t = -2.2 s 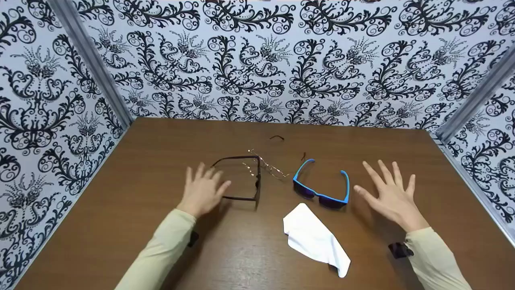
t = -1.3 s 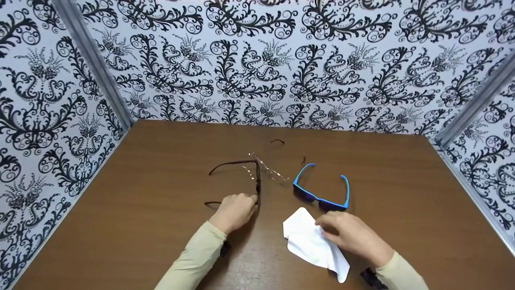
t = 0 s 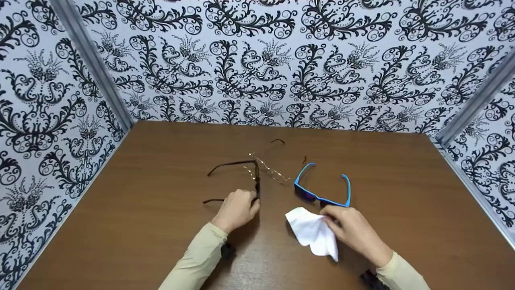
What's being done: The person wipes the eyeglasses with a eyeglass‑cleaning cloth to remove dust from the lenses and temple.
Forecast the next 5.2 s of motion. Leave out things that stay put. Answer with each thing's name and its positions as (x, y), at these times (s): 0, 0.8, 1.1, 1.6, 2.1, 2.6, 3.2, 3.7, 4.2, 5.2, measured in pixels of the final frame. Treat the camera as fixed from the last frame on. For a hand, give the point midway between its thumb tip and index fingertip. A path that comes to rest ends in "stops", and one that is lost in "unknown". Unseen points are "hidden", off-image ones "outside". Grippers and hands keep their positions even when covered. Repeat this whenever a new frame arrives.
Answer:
brown sunglasses with amber lenses: (257, 184) (282, 172) (297, 171) (305, 170) (304, 170) (310, 167) (313, 168) (312, 173) stops
white cleaning cloth: (314, 232) (318, 208) (306, 192) (307, 194) (304, 198) (311, 195) (311, 194) (313, 201) (311, 205) (312, 195)
left hand: (256, 206) (272, 199) (286, 199) (292, 200) (294, 198) (295, 199) (294, 200) (292, 202) (295, 200) (289, 206)
right hand: (322, 221) (326, 196) (313, 182) (307, 183) (303, 193) (308, 184) (308, 186) stops

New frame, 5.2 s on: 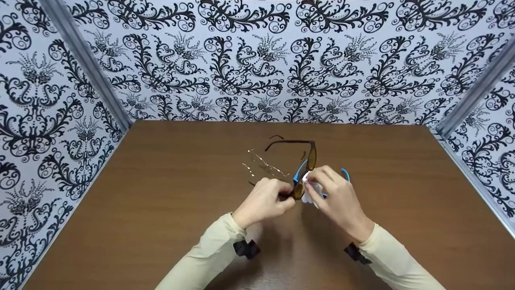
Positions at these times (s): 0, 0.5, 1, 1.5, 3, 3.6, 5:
brown sunglasses with amber lenses: (307, 170) (309, 171) (305, 170) (305, 173) (306, 184) stops
white cleaning cloth: (311, 190) (313, 192) (309, 203) (318, 197) (322, 190) stops
left hand: (288, 202) (292, 205) (290, 203) (289, 206) (289, 212) (286, 211) (285, 213)
right hand: (307, 185) (312, 183) (307, 195) (324, 186) (320, 178) stops

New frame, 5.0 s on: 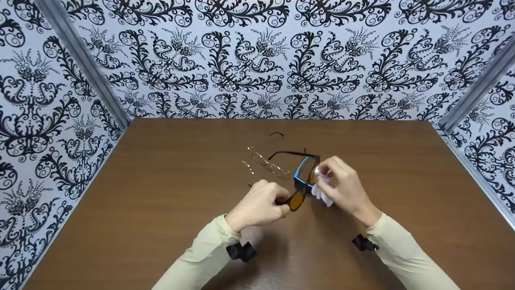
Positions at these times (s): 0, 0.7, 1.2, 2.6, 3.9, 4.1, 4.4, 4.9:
brown sunglasses with amber lenses: (307, 183) (308, 184) (306, 182) (306, 165) (287, 152) (289, 154) (290, 159) (301, 164)
white cleaning cloth: (321, 189) (324, 188) (318, 201) (305, 207) (303, 196) (302, 193) (296, 190) (294, 188)
left hand: (285, 212) (290, 212) (289, 210) (285, 194) (271, 180) (274, 183) (279, 188) (286, 194)
right hand: (321, 176) (326, 173) (316, 187) (309, 191) (308, 186) (304, 184) (301, 182) (298, 177)

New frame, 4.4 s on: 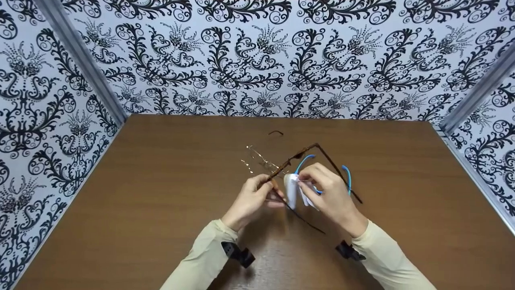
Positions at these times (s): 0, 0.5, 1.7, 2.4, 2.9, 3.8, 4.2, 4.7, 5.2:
brown sunglasses with amber lenses: (291, 160) (302, 164) (305, 167) (308, 168) (308, 170) (307, 175) stops
white cleaning cloth: (296, 191) (294, 189) (289, 180) (289, 185) (298, 181) (295, 183) (287, 190) (291, 187) (298, 192)
left hand: (278, 189) (286, 195) (294, 199) (295, 198) (296, 201) (294, 205) stops
right hand: (301, 183) (298, 178) (291, 182) (294, 188) (295, 187) (297, 185) (292, 191) (294, 189) (301, 188)

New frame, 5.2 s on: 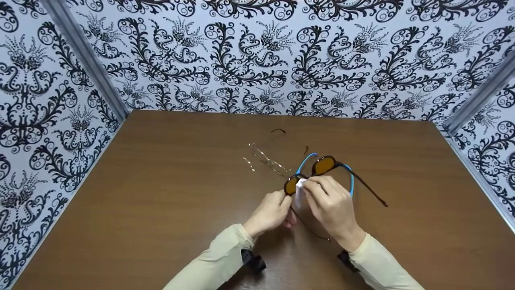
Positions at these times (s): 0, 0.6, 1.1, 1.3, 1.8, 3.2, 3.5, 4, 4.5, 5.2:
brown sunglasses with amber lenses: (309, 176) (307, 178) (306, 178) (308, 179) (308, 178) (305, 177) (309, 179) (307, 178) (304, 176) (279, 163)
white cleaning cloth: (301, 191) (312, 183) (313, 185) (314, 187) (317, 182) (314, 188) (323, 179) (317, 182) (311, 186) (310, 201)
left hand: (296, 205) (292, 207) (292, 207) (293, 208) (293, 209) (291, 206) (294, 209) (293, 208) (289, 206) (265, 192)
right hand: (305, 186) (325, 174) (316, 177) (321, 177) (320, 170) (320, 174) (332, 165) (326, 170) (316, 173) (323, 196)

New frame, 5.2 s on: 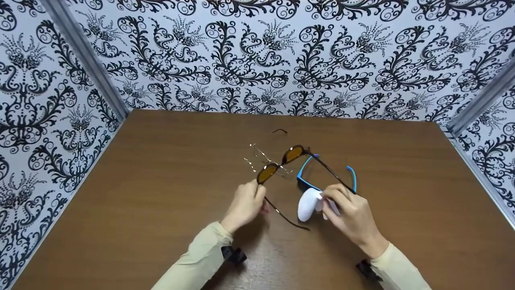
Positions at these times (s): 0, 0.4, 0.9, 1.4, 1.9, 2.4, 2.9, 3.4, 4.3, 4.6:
brown sunglasses with amber lenses: (281, 164) (272, 161) (273, 163) (282, 169) (291, 178) (292, 179) (277, 168) (264, 163) stops
white cleaning cloth: (311, 204) (329, 199) (341, 203) (335, 200) (333, 190) (331, 193) (329, 207) (325, 213) (309, 208) (311, 207)
left hand: (266, 194) (258, 190) (255, 191) (261, 197) (266, 205) (266, 203) (254, 193) (246, 188) stops
right hand: (325, 199) (348, 191) (355, 189) (339, 186) (332, 174) (332, 179) (327, 194) (323, 198) (317, 198) (320, 196)

